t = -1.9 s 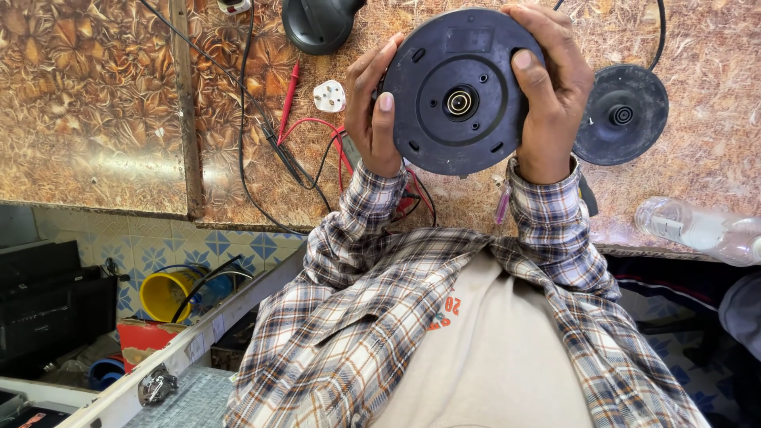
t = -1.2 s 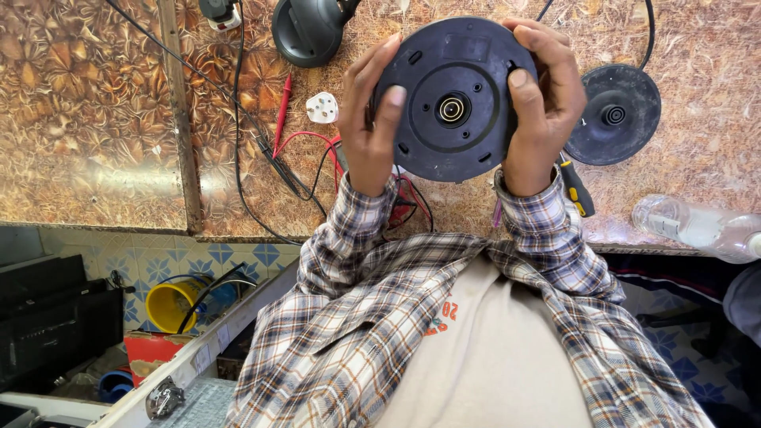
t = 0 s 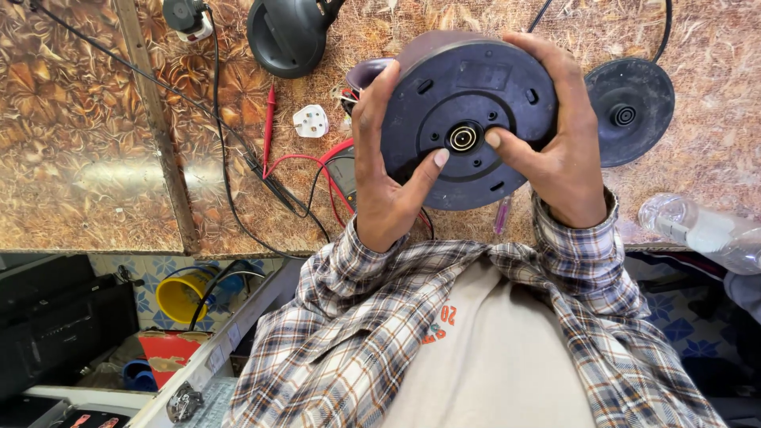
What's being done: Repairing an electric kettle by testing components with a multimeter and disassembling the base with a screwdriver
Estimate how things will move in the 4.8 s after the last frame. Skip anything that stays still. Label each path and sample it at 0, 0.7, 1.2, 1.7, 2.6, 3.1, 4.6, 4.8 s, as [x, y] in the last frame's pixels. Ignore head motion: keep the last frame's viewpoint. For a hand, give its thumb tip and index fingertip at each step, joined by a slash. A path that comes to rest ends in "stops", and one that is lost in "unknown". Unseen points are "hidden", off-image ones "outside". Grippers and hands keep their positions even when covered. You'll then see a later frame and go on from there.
electric kettle with black round bottom: [464, 124] [454, 107] [454, 106] [455, 105] [481, 99] [477, 96] [477, 192] [491, 183]
left hand: [443, 147]/[391, 76] [388, 119]/[384, 56] [381, 116]/[385, 60] [385, 100]/[398, 46] [471, 205]/[378, 86] [463, 203]/[377, 81] [418, 83]/[443, 108] [425, 73]/[445, 99]
right hand: [486, 127]/[515, 40] [523, 100]/[530, 22] [536, 104]/[531, 45] [535, 103]/[537, 44] [543, 63]/outside [550, 60]/outside [497, 162]/[453, 147] [516, 145]/[476, 124]

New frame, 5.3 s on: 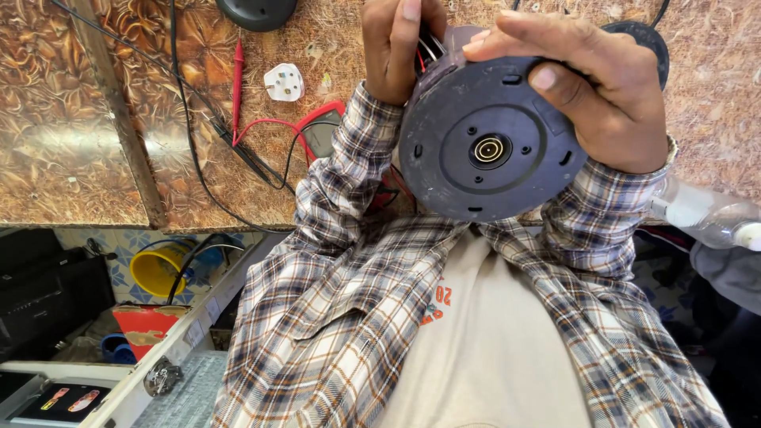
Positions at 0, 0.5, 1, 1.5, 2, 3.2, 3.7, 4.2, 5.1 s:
electric kettle with black round bottom: [490, 138] [487, 125] [509, 113] [510, 116] [500, 120] [503, 117] [502, 118] [503, 119] [499, 123]
clear-handled tester screwdriver: hidden hidden [533, 186] [631, 169] [602, 160] [544, 226] [534, 234] [577, 247] [659, 144]
left hand: [413, 3]/[443, 44] outside/[433, 38] outside [483, 108]/[511, 65] [474, 241]/[462, 123] [492, 219]/[408, 92] [499, 215]/[408, 98] [491, 217]/[448, 147] [499, 217]/[458, 152]
right hand: [541, 75]/[506, 22] [589, 66]/[555, 30] [543, 161]/[552, 170] [637, 198]/[648, 169] [666, 172]/[634, 139] [554, 283]/[556, 272] [531, 286]/[530, 280] [627, 353]/[582, 301] outside/[695, 146]

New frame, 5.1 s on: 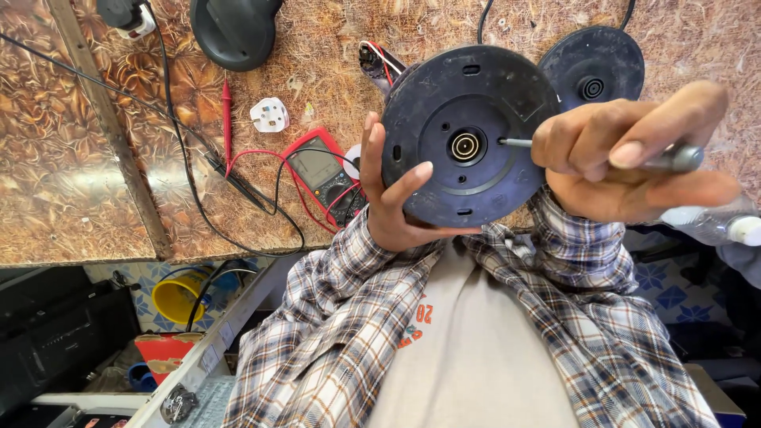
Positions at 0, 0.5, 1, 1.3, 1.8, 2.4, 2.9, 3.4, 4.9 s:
electric kettle with black round bottom: [468, 137] [470, 130] [472, 127] [473, 126] [469, 126] [470, 134] [467, 120] [463, 107] [463, 107]
clear-handled tester screwdriver: [598, 151] [582, 174] [589, 176] [589, 180] [593, 171] [605, 202] [629, 207] [507, 188] [490, 199]
left hand: [475, 229]/[423, 169] [483, 226]/[416, 160] [488, 223]/[420, 158] [490, 222]/[411, 160] [489, 220]/[415, 162] [489, 237]/[418, 172] [452, 236]/[403, 164] [356, 94]/[366, 34] [266, 146]/[257, 121]
right hand: [720, 199]/[634, 151] [646, 225]/[579, 179] [690, 211]/[597, 166] [684, 211]/[600, 167] [701, 189]/[610, 159] [721, 211]/[618, 172] [725, 186]/[675, 199] [500, 178]/[507, 164] [502, 15]/[511, 13]

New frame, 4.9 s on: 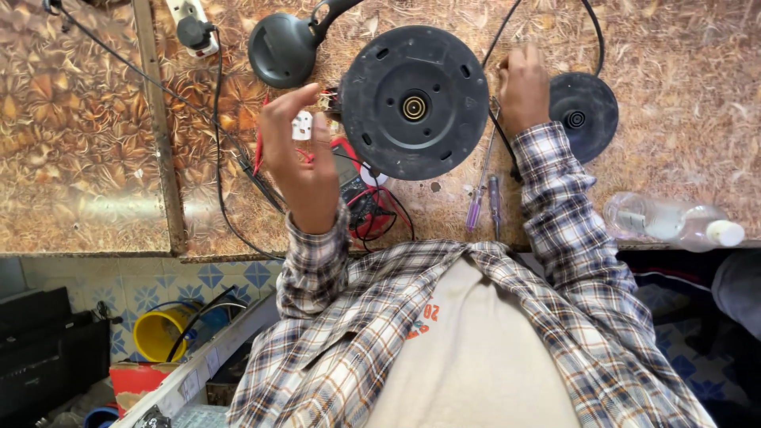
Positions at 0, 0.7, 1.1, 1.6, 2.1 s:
left hand: [316, 113]/[314, 92] [452, 144]/[415, 71] [434, 123]/[411, 66] [393, 110]/[402, 62] [410, 110]/[421, 78]
right hand: [499, 69]/[506, 67] [446, 93]/[442, 96] [434, 91]/[430, 93] [431, 91]/[434, 86] [442, 124]/[431, 98]

